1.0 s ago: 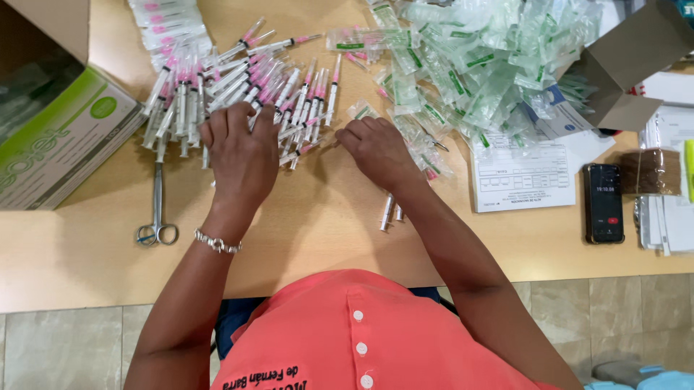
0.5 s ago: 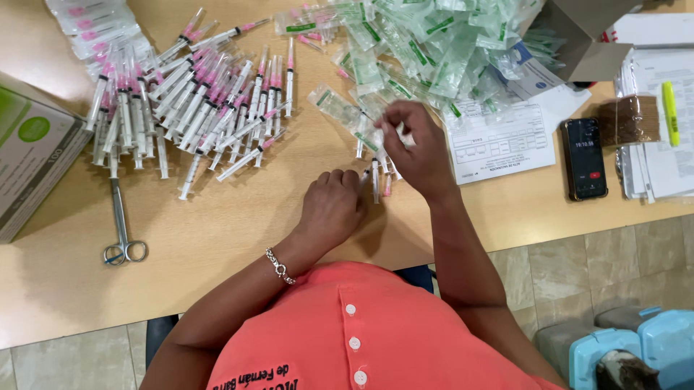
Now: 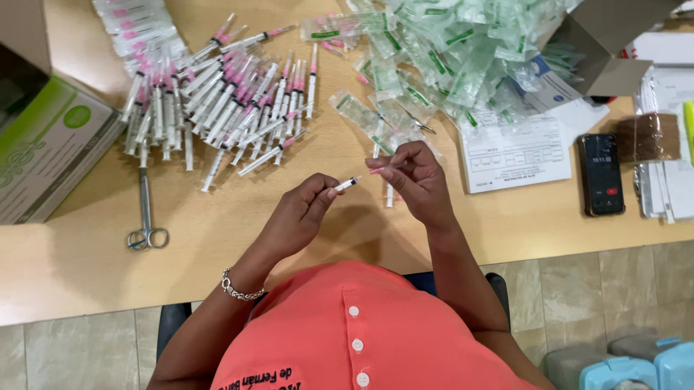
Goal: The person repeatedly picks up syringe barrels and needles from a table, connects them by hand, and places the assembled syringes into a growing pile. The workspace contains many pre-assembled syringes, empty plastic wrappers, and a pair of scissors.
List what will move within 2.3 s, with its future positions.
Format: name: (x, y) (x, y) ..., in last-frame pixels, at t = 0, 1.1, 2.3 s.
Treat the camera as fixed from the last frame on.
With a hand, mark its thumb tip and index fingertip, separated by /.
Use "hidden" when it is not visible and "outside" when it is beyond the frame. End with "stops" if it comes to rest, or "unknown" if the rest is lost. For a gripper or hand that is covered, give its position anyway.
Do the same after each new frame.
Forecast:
clear syringe barrel with white plunger: (345, 185) (324, 202) hidden
capped needle with pink hub: (381, 170) (345, 197) hidden
left hand: (331, 191)/(341, 195) (328, 213)/(335, 191) (301, 140)/(295, 141)
right hand: (386, 169)/(395, 162) (346, 193)/(340, 193) (379, 64)/(383, 59)

